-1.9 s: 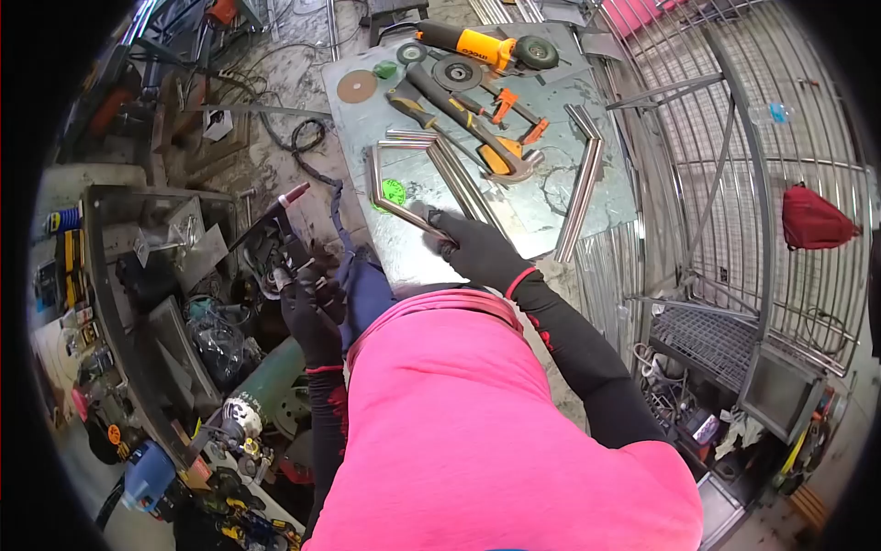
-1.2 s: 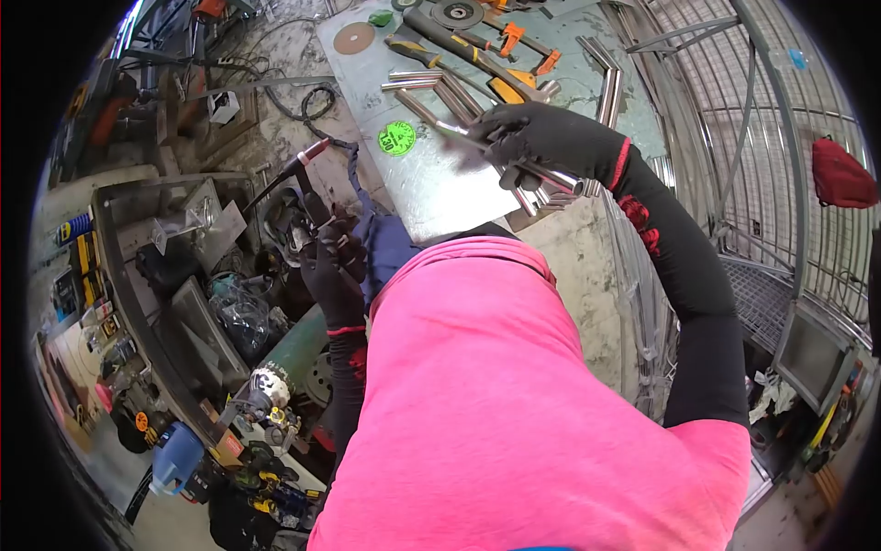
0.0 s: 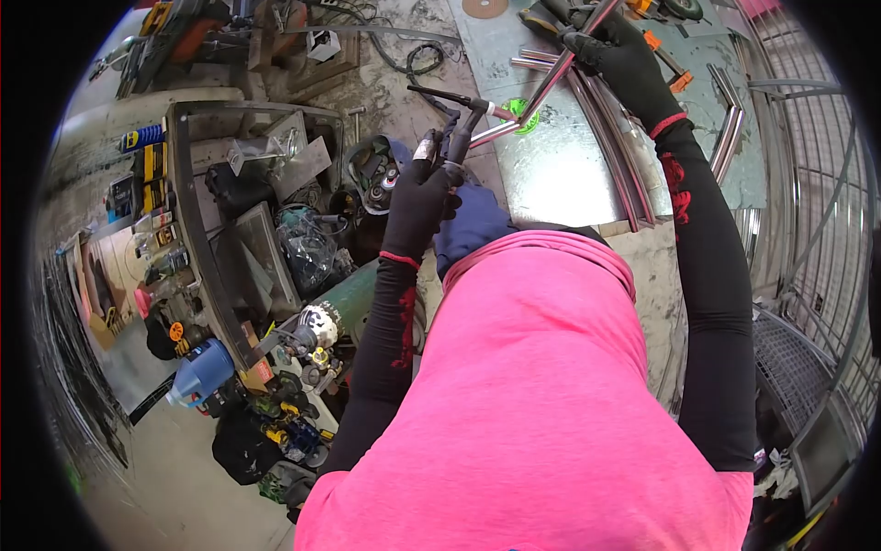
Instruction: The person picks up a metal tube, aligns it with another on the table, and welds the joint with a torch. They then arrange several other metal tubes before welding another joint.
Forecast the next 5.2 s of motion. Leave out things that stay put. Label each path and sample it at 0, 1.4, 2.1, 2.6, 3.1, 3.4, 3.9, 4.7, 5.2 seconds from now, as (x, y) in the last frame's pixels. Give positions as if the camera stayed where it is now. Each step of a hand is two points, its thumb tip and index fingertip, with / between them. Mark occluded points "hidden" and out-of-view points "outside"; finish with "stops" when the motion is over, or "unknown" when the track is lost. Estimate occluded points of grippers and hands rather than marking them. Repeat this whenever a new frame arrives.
TIG welding torch: (463, 135) (424, 149) (449, 113) (412, 124) (421, 112) (425, 103) (417, 104) (417, 108) (424, 99)
bent steel tube: (549, 83) (584, 134) (568, 144) (580, 129) (581, 128) (576, 113) stops
left hand: (455, 167)/(443, 144) (421, 181)/(423, 172) (445, 142)/(449, 143) (411, 152)/(417, 153) (419, 146)/(422, 151) (421, 134)/(425, 133) (416, 136)/(417, 142) (415, 135)/(414, 129) (422, 127)/(424, 126)
right hand: (569, 38)/outside (647, 201)/(660, 166) (607, 211)/(633, 188) (572, 128)/(596, 92) (583, 143)/(593, 124) (568, 116)/(585, 88) (545, 81)/(553, 48) (580, 112)/(597, 81) (636, 181)/(645, 159)

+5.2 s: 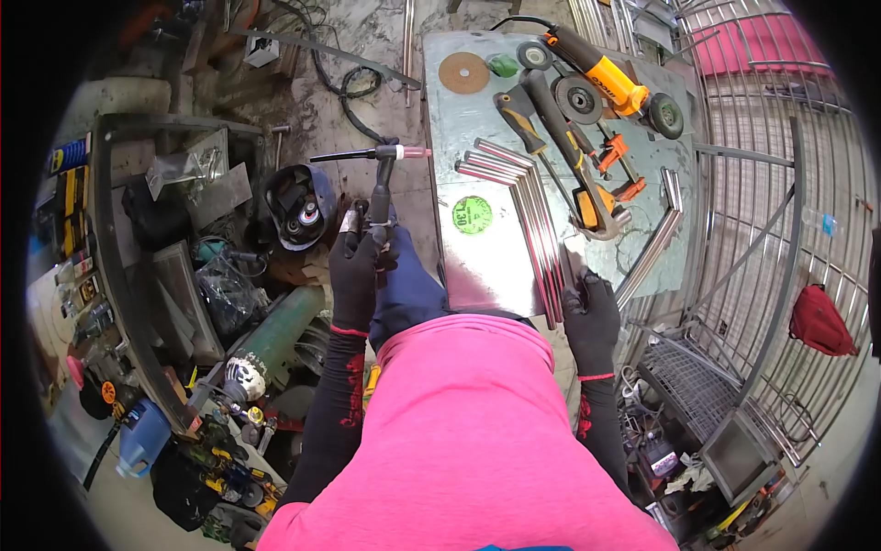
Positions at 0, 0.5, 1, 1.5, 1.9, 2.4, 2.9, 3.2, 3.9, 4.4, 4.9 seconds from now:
TIG welding torch: (381, 190) (391, 212) (403, 245) (403, 251) (402, 250) (398, 254) (401, 254) (398, 258) (425, 264) (415, 258) (426, 248)
bent steel tube: (544, 202) (544, 202) (544, 202) (544, 202) (544, 202) (552, 212) (594, 178) (586, 155) (518, 204) (518, 199) (528, 200)
left hand: (378, 228)/(377, 219) (390, 253)/(380, 228) (401, 282)/(397, 264) (403, 290)/(398, 268) (401, 289)/(396, 272) (398, 292)/(389, 265) (402, 292)/(395, 267) (399, 299)/(393, 283) (414, 301)/(414, 301) (405, 299)/(398, 279) (417, 286)/(414, 286)
right hand: (572, 292)/(585, 273) (569, 312)/(574, 303) (570, 314)/(572, 293) (561, 310)/(570, 299) (557, 309)/(571, 300) (573, 310)/(583, 307) (695, 227)/(693, 213) (675, 169)/(660, 161) (575, 185)/(589, 169) (590, 185)/(591, 166) (607, 206)/(593, 195)

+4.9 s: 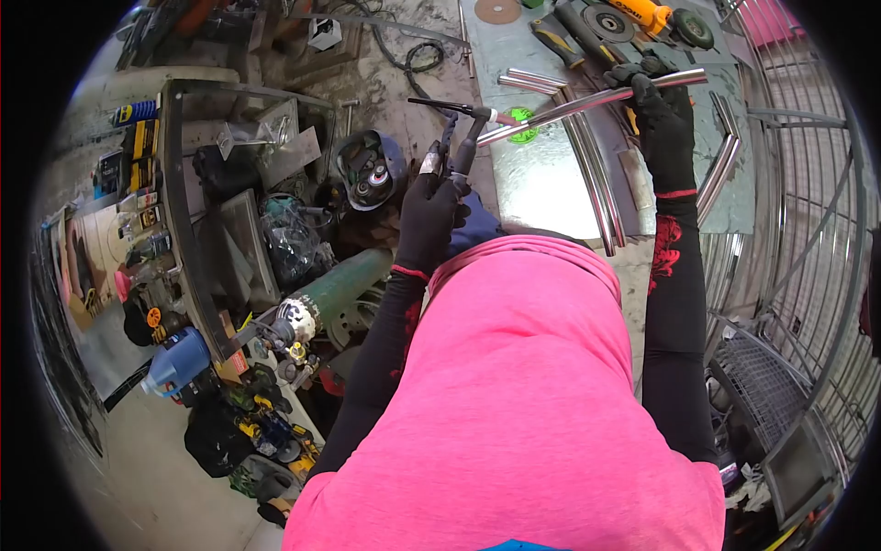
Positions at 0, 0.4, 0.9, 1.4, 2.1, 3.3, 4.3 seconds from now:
bent steel tube: (571, 107) (574, 99) (574, 122) stops
left hand: (458, 181)/(458, 187) (465, 176)/(465, 184) (458, 177)/(460, 182) (459, 173)/(448, 153) (457, 169)/(450, 152) (458, 168)/(459, 167) (459, 168)/(457, 163)
right hand: (639, 83)/(623, 76) (571, 89)/(578, 79) (562, 122)/(565, 107) stops

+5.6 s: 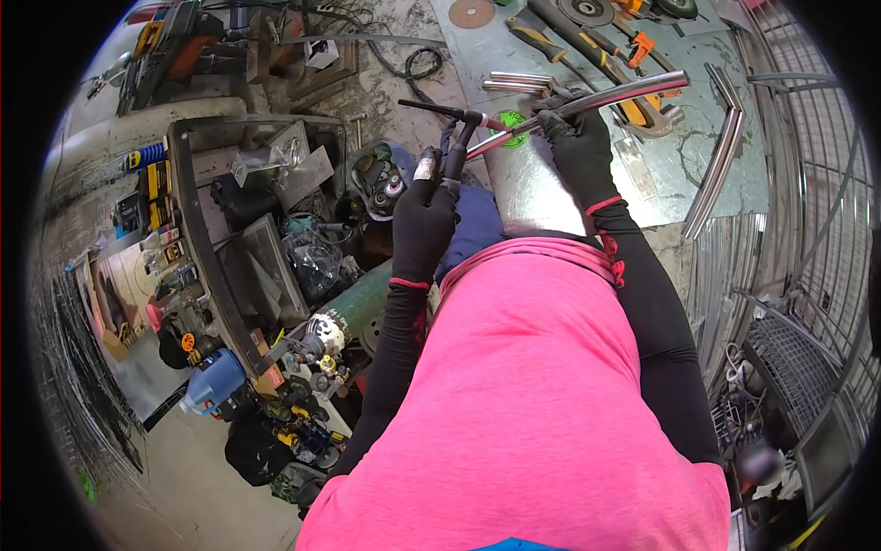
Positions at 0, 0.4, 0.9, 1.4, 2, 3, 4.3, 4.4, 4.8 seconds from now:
TIG welding torch: (460, 149) (461, 163) (472, 173) stops
bent steel tube: (562, 112) (574, 148) (575, 145) (576, 144) (575, 143) (572, 137) (568, 128) stops
left hand: (449, 184)/(447, 174) (450, 201)/(452, 200) (457, 211)/(459, 214) (458, 209)/(456, 217) (456, 206)/(456, 203) (459, 205)/(458, 214) stops
right hand: (539, 116)/(549, 95) (561, 149)/(570, 126) (559, 149)/(569, 126) (559, 149)/(568, 127) (560, 147)/(567, 127) (557, 141)/(567, 121) (549, 134)/(564, 113) stops

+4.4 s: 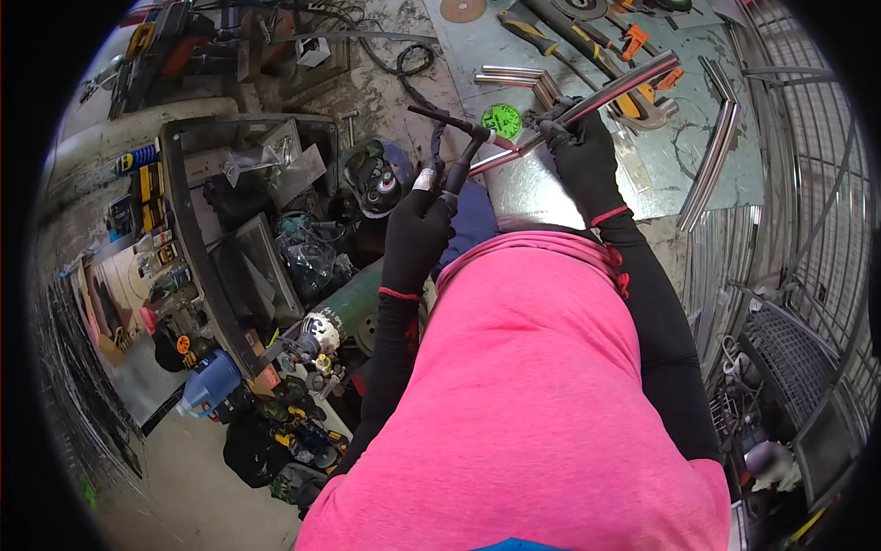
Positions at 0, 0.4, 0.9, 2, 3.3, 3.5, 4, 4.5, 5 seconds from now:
bent steel tube: (562, 120) (560, 119) (561, 117) (556, 112) (554, 103) stops
right hand: (541, 125)/(556, 104) (538, 124)/(557, 103) (537, 123)/(556, 102) (535, 116)/(552, 103) (531, 109)/(551, 101) stops

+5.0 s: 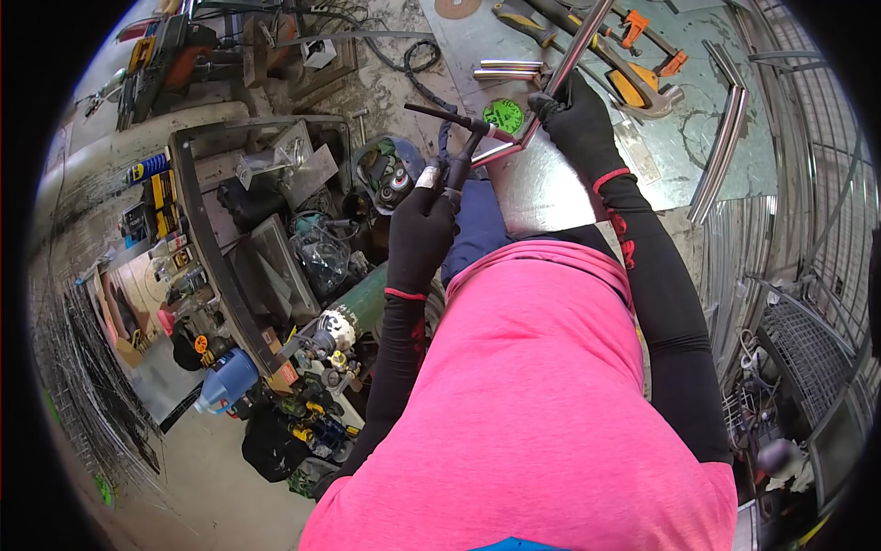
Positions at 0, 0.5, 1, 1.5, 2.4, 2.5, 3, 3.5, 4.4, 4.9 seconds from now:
TIG welding torch: (465, 157) (464, 156) (466, 156) (464, 156) (464, 156) (464, 156) (464, 156) (465, 159) (468, 160) (411, 165)
left hand: (453, 194)/(450, 185) (452, 194)/(453, 189) (451, 191)/(451, 187) (453, 193)/(453, 191) (448, 198)/(448, 190) (449, 198)/(446, 189) (448, 198)/(456, 201) (456, 197)/(450, 184) (455, 201)/(449, 185) (415, 204)/(421, 205)

